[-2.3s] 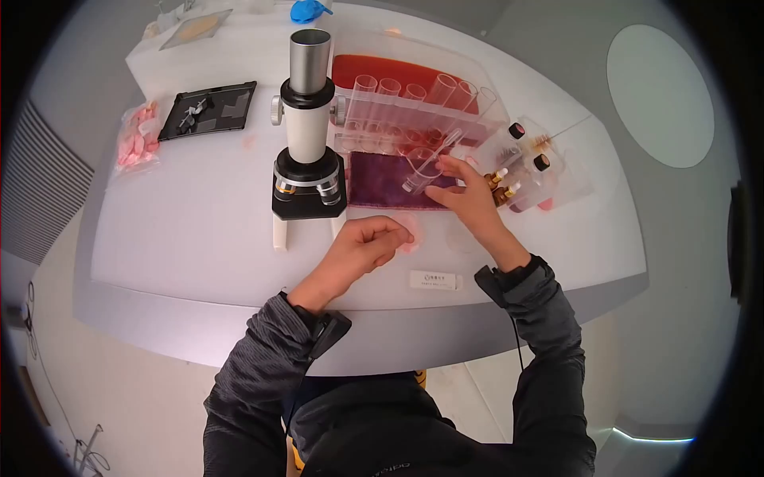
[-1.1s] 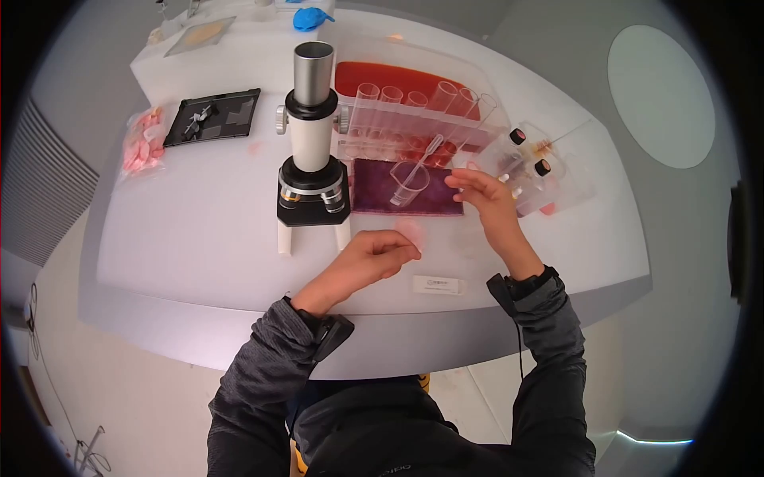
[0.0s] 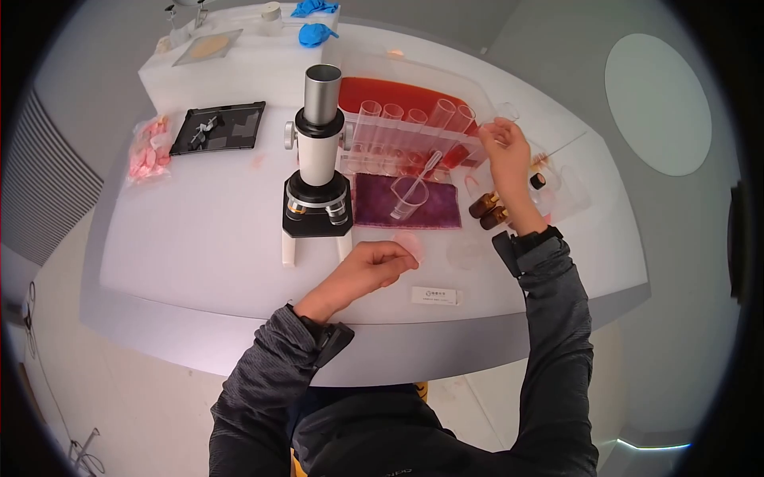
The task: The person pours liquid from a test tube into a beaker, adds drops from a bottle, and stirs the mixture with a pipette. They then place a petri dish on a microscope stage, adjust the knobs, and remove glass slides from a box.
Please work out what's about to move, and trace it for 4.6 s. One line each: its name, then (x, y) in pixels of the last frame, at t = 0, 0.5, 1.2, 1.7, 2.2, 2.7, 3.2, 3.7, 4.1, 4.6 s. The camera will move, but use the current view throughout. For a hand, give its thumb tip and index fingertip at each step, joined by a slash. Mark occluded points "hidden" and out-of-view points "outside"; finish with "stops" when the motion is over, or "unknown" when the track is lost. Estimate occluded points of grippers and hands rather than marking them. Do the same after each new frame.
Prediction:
test tube with red liquid: (492, 134) (482, 192) (452, 197) (450, 198) (450, 198) (450, 198) (462, 196) (491, 163) (482, 140) (471, 139)
right hand: (481, 131)/(492, 120) (479, 189)/(483, 161) (456, 211)/(451, 183) (455, 211)/(449, 184) (457, 210)/(448, 186) (457, 211)/(449, 185) (454, 204)/(451, 172) (494, 158)/(503, 140) (485, 132)/(495, 120) (470, 135)/(478, 122)

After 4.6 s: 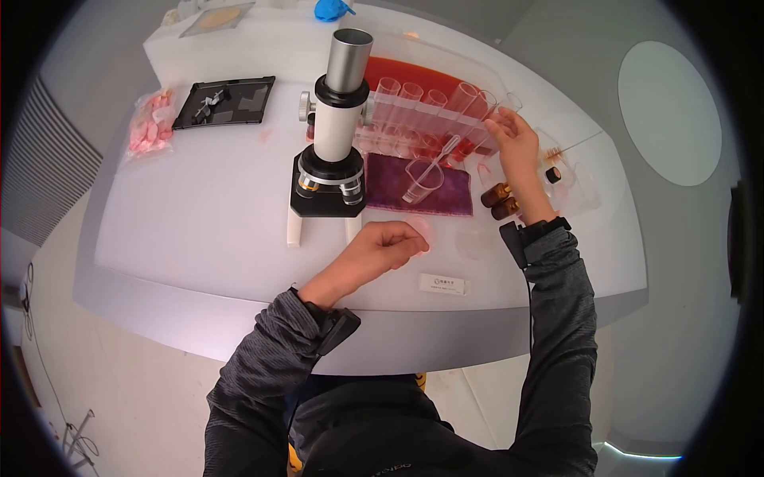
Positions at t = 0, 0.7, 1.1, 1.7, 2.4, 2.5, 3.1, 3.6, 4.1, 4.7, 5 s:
test tube with red liquid: (469, 123) (469, 123) (469, 123) (473, 120) (514, 149) (504, 161) (480, 181) (469, 184) stops
right hand: (488, 122)/(497, 110) (482, 126)/(498, 108) (481, 120)/(486, 90) (479, 124)/(480, 107) (529, 138)/(529, 117) (513, 155)/(513, 130) (468, 187)/(468, 158) (465, 196)/(459, 167) (468, 192)/(463, 169) stops

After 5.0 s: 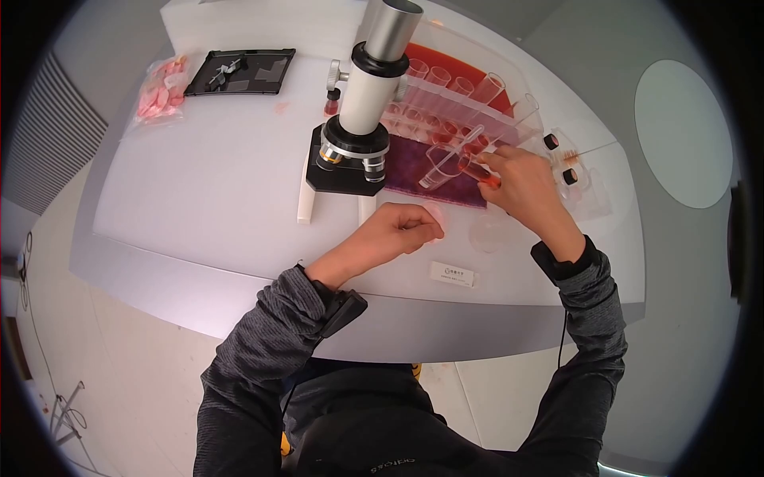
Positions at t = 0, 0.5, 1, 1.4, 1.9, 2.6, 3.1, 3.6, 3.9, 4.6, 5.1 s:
test tube with red liquid: (488, 175) (488, 176) (506, 178) (524, 161) (522, 117) (507, 105) (495, 118) stops
test tube with red liquid: (474, 105) (474, 105) (474, 105) (474, 105) (474, 105) (474, 105) (474, 105) (474, 105) (476, 106) (509, 81) (529, 158)
right hand: (493, 182)/(485, 160) (491, 183)/(485, 160) (492, 181)/(493, 155) (526, 151)/(531, 131) (533, 110)/(540, 110) (508, 102)/(520, 92) (496, 113)/(508, 103) (497, 115)/(506, 89) (495, 110)/(501, 80) (533, 68)/(538, 64) (535, 143)/(537, 120)

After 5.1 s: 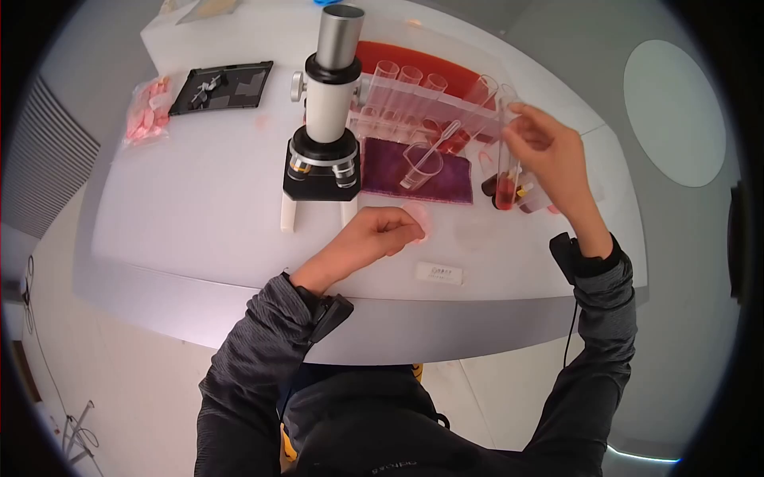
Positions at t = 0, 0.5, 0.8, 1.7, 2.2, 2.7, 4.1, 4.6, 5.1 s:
test tube with red liquid: (507, 149) (474, 172) (466, 173) (464, 171) (462, 171) (462, 172) (490, 68) (458, 88) (456, 96)
right hand: (511, 133)/(512, 110) (463, 179)/(458, 152) (462, 181)/(458, 154) (464, 180)/(458, 157) (464, 178)/(458, 156) (465, 178)/(459, 156) (506, 48)/(512, 36) (469, 67)/(477, 63) (466, 79)/(477, 76)

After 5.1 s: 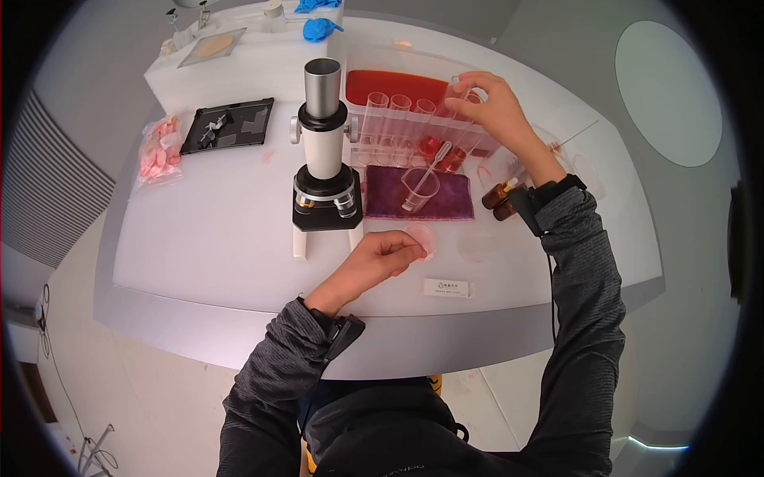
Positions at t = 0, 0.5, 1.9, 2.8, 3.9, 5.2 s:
amber glass bottle: (504, 211) (504, 211) (510, 210) (467, 226) (421, 247) (414, 243)
dropper cap with gold collar and white bulb: hidden hidden (527, 201) (501, 216) (462, 234) (459, 231)
left hand: (415, 253)/(423, 256) (416, 252)/(423, 257) (417, 253)/(423, 259) (415, 239)/(424, 239) (416, 235)/(428, 240) (405, 227)/(420, 238)
right hand: (451, 101)/(462, 96) (446, 113)/(453, 100) (522, 201)/(531, 198) (508, 212)/(503, 207) (449, 236)/(444, 228) (458, 238)/(457, 224)

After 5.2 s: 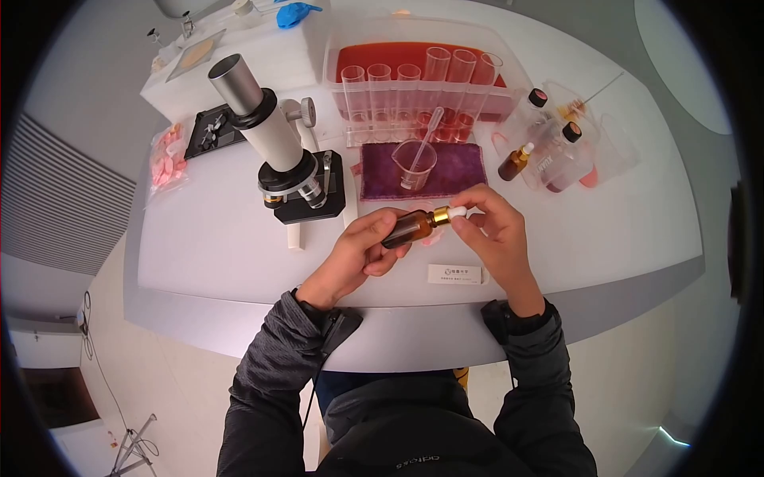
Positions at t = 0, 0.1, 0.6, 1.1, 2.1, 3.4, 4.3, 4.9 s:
dropper cap with gold collar and white bulb: (443, 215) (443, 215) (483, 192) (502, 168) (440, 133) (438, 133) (497, 181) (446, 213)
left hand: (389, 211)/(415, 220) (389, 211)/(415, 220) (382, 209)/(412, 215) (375, 206)/(409, 213) (379, 207)/(410, 220) (380, 207)/(411, 219) (374, 206)/(407, 215) (384, 210)/(413, 220)
right hand: (453, 220)/(451, 204) (454, 218)/(451, 202) (494, 190)/(489, 183) (514, 166)/(507, 161) (446, 129)/(453, 122) (446, 130)/(452, 124) (512, 173)/(504, 169) (461, 215)/(457, 202)

